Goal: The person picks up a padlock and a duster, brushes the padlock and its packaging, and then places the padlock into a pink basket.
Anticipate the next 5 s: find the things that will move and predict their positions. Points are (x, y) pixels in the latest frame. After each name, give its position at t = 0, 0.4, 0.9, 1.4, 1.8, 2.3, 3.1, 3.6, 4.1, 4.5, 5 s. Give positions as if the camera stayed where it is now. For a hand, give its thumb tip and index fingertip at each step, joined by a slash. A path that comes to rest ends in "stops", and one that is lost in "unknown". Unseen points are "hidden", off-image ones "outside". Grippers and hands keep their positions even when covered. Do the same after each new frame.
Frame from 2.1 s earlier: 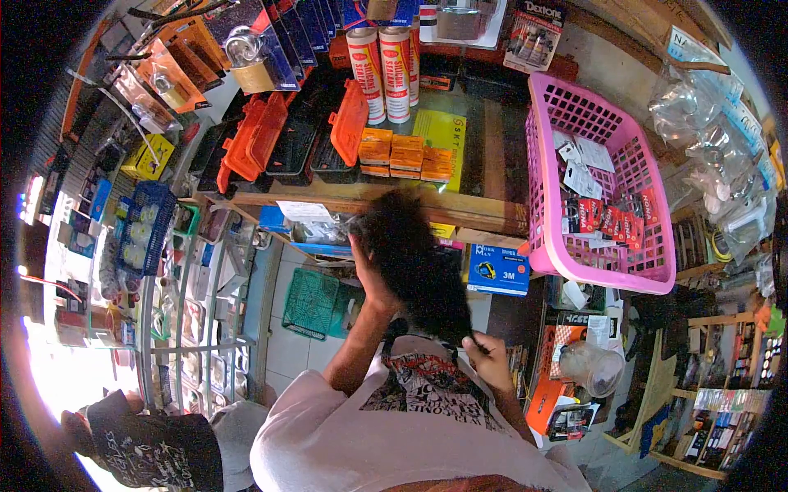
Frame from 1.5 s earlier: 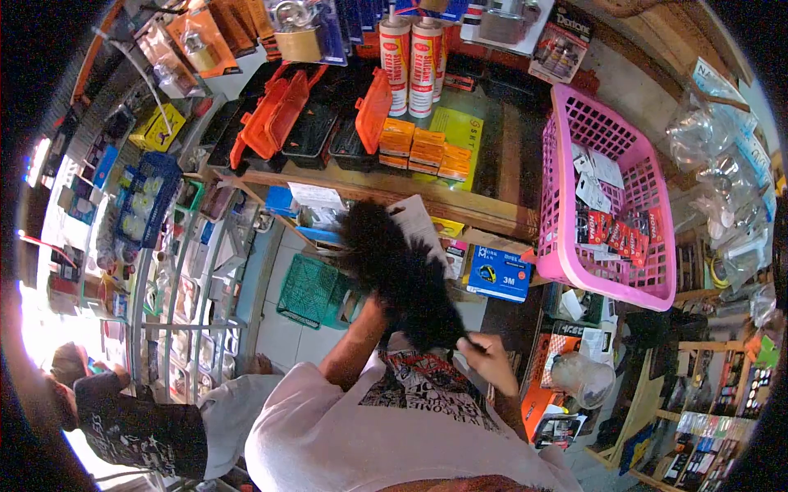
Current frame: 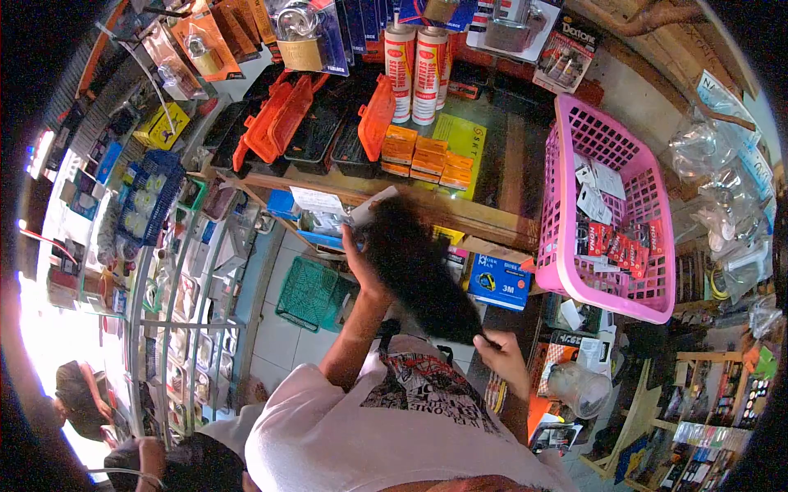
black feather duster with pink handle: (421, 273) (403, 272) (511, 198) (514, 177) stops
large HONA padlock in red-topped pack: (373, 218) (399, 226) (394, 241) (386, 254) (408, 251) (452, 248) (524, 196) (571, 140) (550, 118) (535, 50) (515, 7)
left hand: (341, 226)/(386, 201) (350, 228)/(392, 207) (345, 231)/(398, 209) (343, 241)/(392, 221) (368, 229)/(419, 217) (433, 227)/(452, 209) (470, 232)/(456, 145) (501, 193)/(472, 51) (500, 155)/(486, 65) (397, 20)/outside (416, 25)/outside
right hand: (474, 343)/(477, 352) (458, 332)/(460, 342) (504, 285)/(504, 262) (506, 249)/(508, 242) (475, 326)/(505, 301) (441, 302)/(466, 258) (561, 276)/(528, 211) (638, 266)/(580, 171) (596, 198)/(563, 133) (592, 103)/(544, 70) (555, 51)/(542, 39)

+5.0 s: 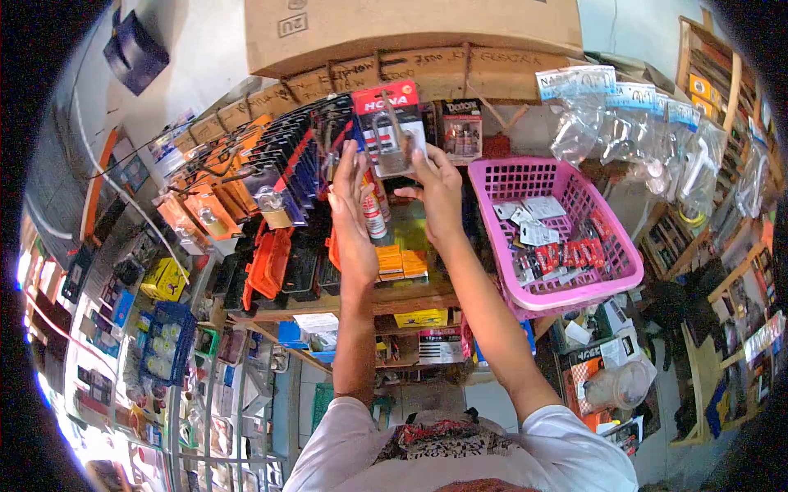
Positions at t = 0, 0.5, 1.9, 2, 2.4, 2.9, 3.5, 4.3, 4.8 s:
black feather duster with pink handle: (457, 243) (457, 243) (457, 243) (457, 243) (457, 243) (457, 243) (457, 243) (461, 248) (454, 323)
small HONA padlock in red-topped pack: hidden hidden (552, 191) (553, 193) (539, 305) (448, 377) (427, 364) (426, 361) (413, 356)
left hand: (325, 194)/(349, 145) (350, 281)/(382, 227) (413, 354)/(424, 349) (417, 351)/(429, 346) (441, 365)/(458, 352) (428, 376)/(467, 372) (403, 359)/(445, 353) (400, 355)/(441, 346) (389, 350)/(419, 339)
right hand: (419, 152)/(413, 145) (500, 374)/(477, 347) (561, 186)/(558, 185) (564, 190)/(559, 189) (562, 293)/(559, 287) (466, 368)/(468, 364) (488, 336)/(473, 340) (473, 322)/(463, 320) (471, 413)/(469, 402)

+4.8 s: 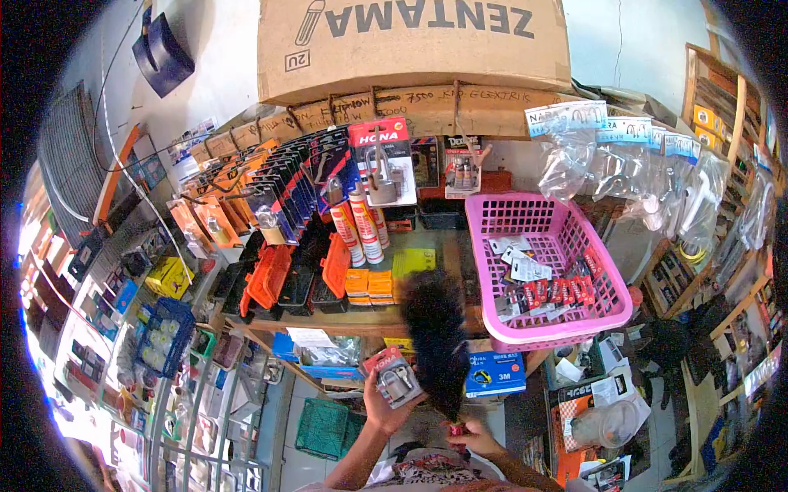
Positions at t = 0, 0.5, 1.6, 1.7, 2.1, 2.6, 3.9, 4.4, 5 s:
black feather duster with pink handle: (438, 351) (424, 377) (436, 392) (437, 391) (428, 398) (450, 400) (486, 415) (473, 410) (472, 416)
small HONA padlock in red-topped pack: (393, 378) (400, 387) (390, 375) (395, 374) (407, 350) (409, 382) hidden hidden (470, 369)
left hand: (370, 369)/(400, 362) (387, 374)/(409, 368) (378, 359)/(405, 341) (381, 359)/(412, 345) (420, 369)/(418, 351) (406, 362)/(426, 348) (455, 392)/(482, 398) (435, 369)/(460, 358) (444, 369)/(474, 356)
right hand: (447, 440)/(446, 429) (453, 444)/(451, 444) (476, 443)/(471, 431) (477, 448)/(471, 432) (481, 451)/(477, 435) (496, 458)/(493, 443) (534, 455)/(530, 442) (512, 459)/(508, 447) (500, 465)/(499, 451)

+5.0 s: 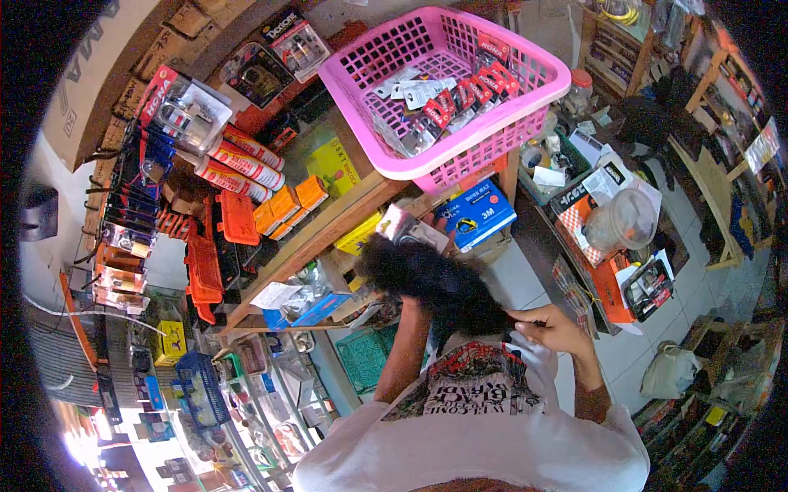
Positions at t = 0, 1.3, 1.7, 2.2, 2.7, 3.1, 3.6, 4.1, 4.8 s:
black feather duster with pink handle: (438, 285) (437, 286) (433, 287) (439, 276) (449, 266) (437, 272) (454, 266) (452, 278) (424, 369)
small HONA padlock in red-topped pack: (409, 231) (407, 235) (404, 236) (370, 255) (388, 260) (373, 255) (400, 271) (417, 254) (438, 233)
left hand: (381, 248)/(405, 215) (371, 245)/(392, 220) (372, 244)/(393, 215) (377, 251)/(400, 226) (371, 253)/(397, 226) (364, 256)/(389, 229) (424, 257)/(454, 251) (423, 262)/(457, 254) (409, 217)/(450, 216)
right hand: (516, 322)/(507, 306) (520, 326)/(511, 309) (517, 327)/(509, 314) (513, 329)/(505, 316) (514, 329)/(509, 317) (515, 327)/(510, 315) (530, 314)/(525, 300) (535, 312)/(528, 298) (491, 349)/(475, 339)

